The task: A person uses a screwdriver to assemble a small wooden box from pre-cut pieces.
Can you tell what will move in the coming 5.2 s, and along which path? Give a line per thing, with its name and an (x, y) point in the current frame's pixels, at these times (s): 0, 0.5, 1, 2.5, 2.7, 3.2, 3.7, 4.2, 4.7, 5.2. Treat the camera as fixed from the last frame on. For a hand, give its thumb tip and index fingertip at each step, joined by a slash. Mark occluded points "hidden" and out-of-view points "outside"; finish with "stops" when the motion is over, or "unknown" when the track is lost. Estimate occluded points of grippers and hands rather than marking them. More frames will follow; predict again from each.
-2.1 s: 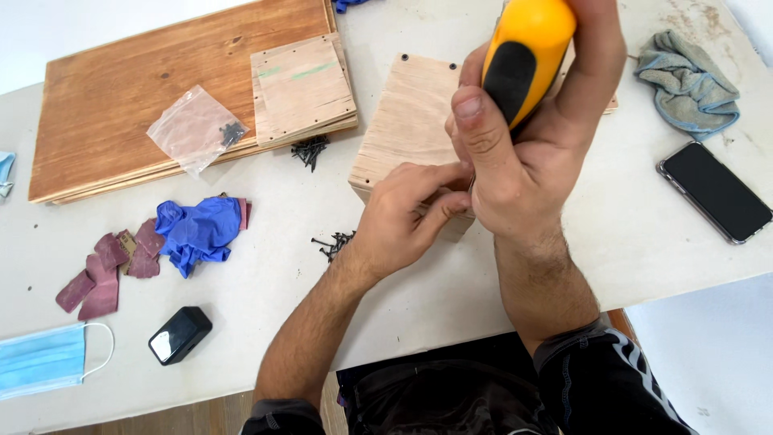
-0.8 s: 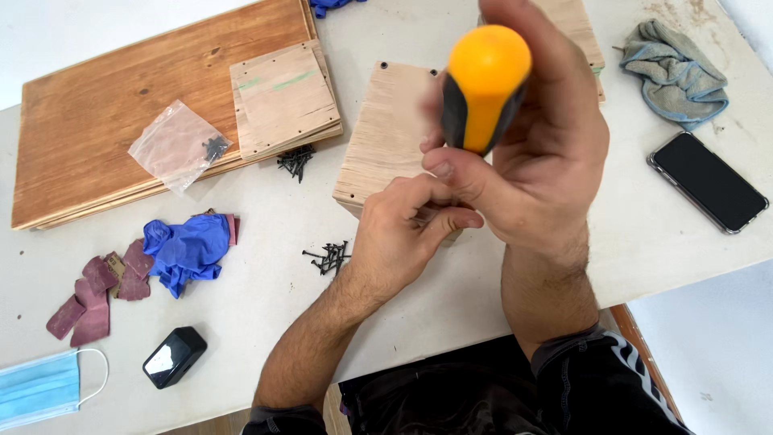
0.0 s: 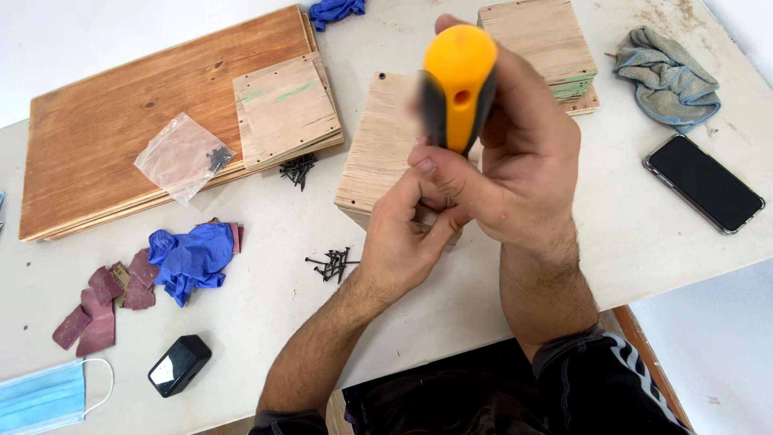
yellow and black screwdriver: (457, 94) (445, 108) (453, 103) (447, 97) (451, 101) (460, 112) (454, 106) (431, 112) (439, 91) (431, 101)
left hand: (468, 207)/(442, 209) (466, 211)/(462, 198) (464, 214)/(464, 212) (452, 214)/(456, 208) (461, 215)/(451, 213) (457, 209)/(468, 205) (461, 213)/(464, 217) (460, 215)/(462, 215) (456, 213)/(461, 210) (458, 215)/(455, 215)
right hand: (415, 151)/(456, 37) (432, 177)/(443, 46) (422, 177)/(483, 39) (414, 185)/(479, 22) (433, 158)/(470, 38) (477, 155)/(473, 16) (493, 122)/(442, 27) (477, 125)/(423, 39) (407, 172)/(459, 15) (437, 145)/(452, 43)

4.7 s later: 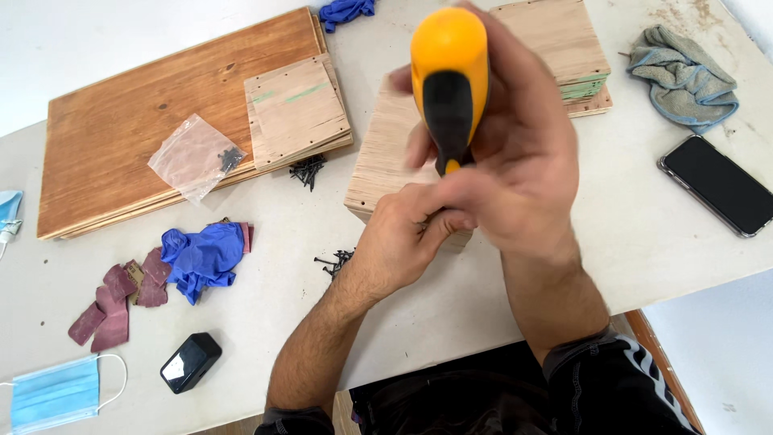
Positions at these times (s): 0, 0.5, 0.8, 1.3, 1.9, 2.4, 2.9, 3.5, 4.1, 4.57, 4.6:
yellow and black screwdriver: (451, 94) (443, 105) (466, 93) (457, 98) (465, 82) (477, 94) (465, 76) (470, 85) (454, 90) (506, 84) (516, 85)
left hand: (465, 216)/(471, 212) (468, 217)/(465, 218) (463, 217)/(460, 223) (471, 215)/(464, 220) (467, 214)/(464, 220) (473, 221)/(451, 213) (472, 220)/(467, 206) (462, 224)/(465, 227) (470, 220)/(467, 221) (491, 227)/(471, 212) (494, 229)/(473, 212)
right hand: (418, 175)/(471, 18) (448, 148)/(464, 46) (416, 148)/(497, 40) (473, 146)/(477, 44) (444, 138)/(499, 19) (418, 151)/(462, 71) (424, 141)/(493, 22) (430, 146)/(467, 51) (443, 154)/(487, 42) (479, 136)/(546, 28) (486, 134)/(561, 28)

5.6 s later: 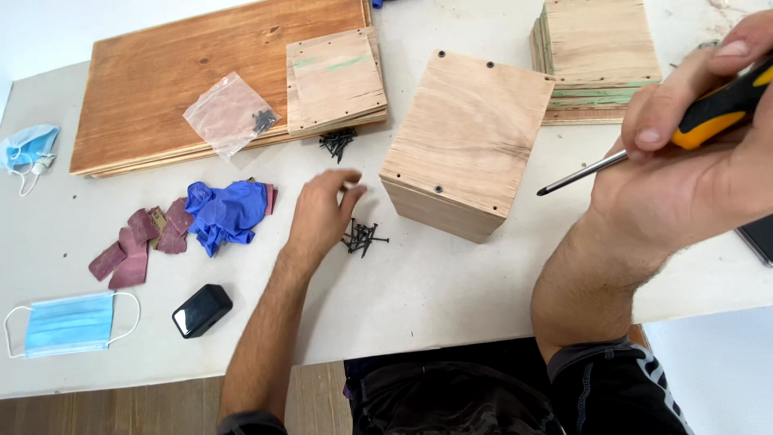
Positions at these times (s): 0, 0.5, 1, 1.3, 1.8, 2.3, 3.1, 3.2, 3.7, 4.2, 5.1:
yellow and black screwdriver: (707, 121) (667, 52) (531, 48) (494, 55) (469, 62) (450, 69) (446, 72) (473, 84) (467, 71) (463, 65) (463, 57)
left hand: (362, 185)/(359, 177) (407, 92)/(415, 85) (454, 178)/(458, 175) (452, 179)/(446, 182) (450, 181)/(437, 181) (448, 186)/(448, 181) (451, 181)/(443, 182) (452, 179)/(443, 191) (456, 184)/(449, 186) (453, 188)/(452, 180) (451, 181)/(445, 183)
right hand: outside/(726, 62) (671, 55)/outside (491, 71)/(537, 7) (457, 88)/(503, 5) (448, 112)/(447, 65) (419, 124)/(467, 44) (448, 120)/(432, 65) (414, 159)/(452, 59) (420, 145)/(449, 59) (419, 134)/(443, 81) (427, 124)/(431, 72)

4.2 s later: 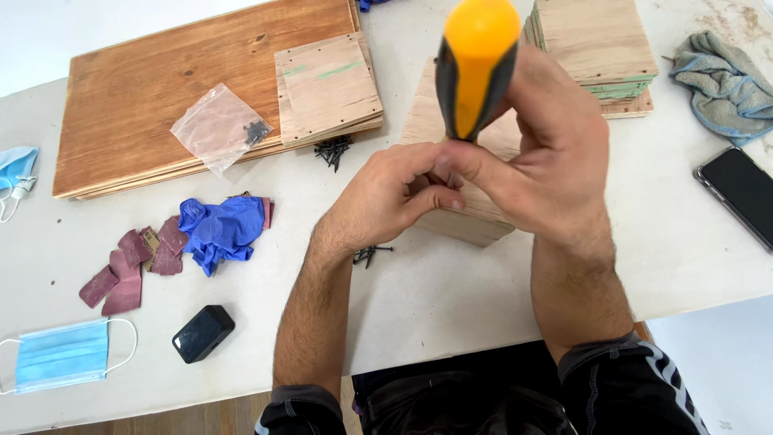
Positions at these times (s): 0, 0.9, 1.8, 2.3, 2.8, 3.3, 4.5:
yellow and black screwdriver: (473, 79) (472, 69) (466, 82) (474, 84) (474, 59) (484, 75) (411, 61)
left hand: (460, 199)/(458, 192) (457, 192)/(451, 195) (458, 192)/(461, 180) (458, 190)/(463, 184) (455, 180)/(455, 180) (463, 182)/(467, 187) (447, 170)/(441, 173)
right hand: (430, 151)/(451, 95) (436, 139)/(438, 86) (435, 145)/(452, 122) (430, 150)/(479, 83) (449, 133)/(475, 30) (476, 128)/(454, 91) (421, 137)/(444, 42)

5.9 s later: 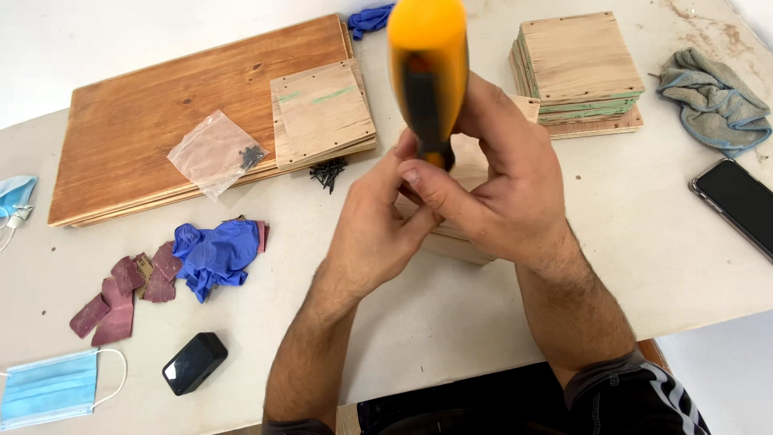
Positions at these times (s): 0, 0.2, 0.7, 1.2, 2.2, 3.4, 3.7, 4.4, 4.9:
yellow and black screwdriver: (429, 87) (450, 89) (485, 110) (439, 97) (450, 96) (448, 216) (442, 215) (446, 216) (448, 212)
left hand: (443, 196)/(431, 130) (449, 211)/(453, 196) (398, 234)/(387, 166) (393, 236)/(382, 229) (394, 234)/(391, 223) (380, 218)/(375, 224) (374, 219)/(399, 222) (377, 218)/(393, 223) (380, 218)/(372, 225)
right hand: (410, 161)/(423, 86) (416, 153)/(423, 137) (416, 164)/(412, 94) (403, 162)/(417, 105) (402, 171)/(424, 112) (463, 222)/(449, 218) (451, 219)/(450, 218) (457, 225)/(452, 218) (438, 229)/(448, 211)

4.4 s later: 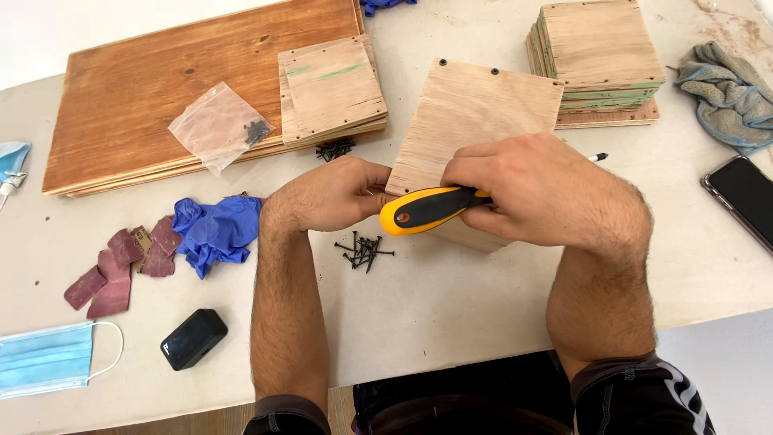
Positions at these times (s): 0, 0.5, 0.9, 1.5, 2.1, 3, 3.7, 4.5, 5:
yellow and black screwdriver: (461, 201) (464, 196) (459, 195) (438, 201) (438, 198) (434, 202) (435, 212) (724, 173) (569, 257)
small plywood box: (475, 150) (475, 150) (475, 150) (475, 150) (475, 150) (475, 150) (497, 149) (494, 238) (466, 229)
square plywood panel: hidden hidden hidden hidden (388, 183) (322, 84) (331, 86) stops
left hand: (388, 200)/(404, 206) (391, 200)/(382, 207) (386, 199)/(397, 207) (378, 205)/(377, 209) (381, 195)/(363, 197) (260, 52)/(277, 73) (447, 60)/(447, 57) (457, 218)/(440, 193) (452, 231)/(428, 210)
right hand: (473, 210)/(468, 203) (453, 213)/(464, 195) (470, 211)/(458, 195) (430, 213)/(414, 187) (423, 202)/(420, 178) (428, 206)/(417, 185) (437, 206)/(417, 194) outside/(713, 112) (539, 254)/(569, 236)

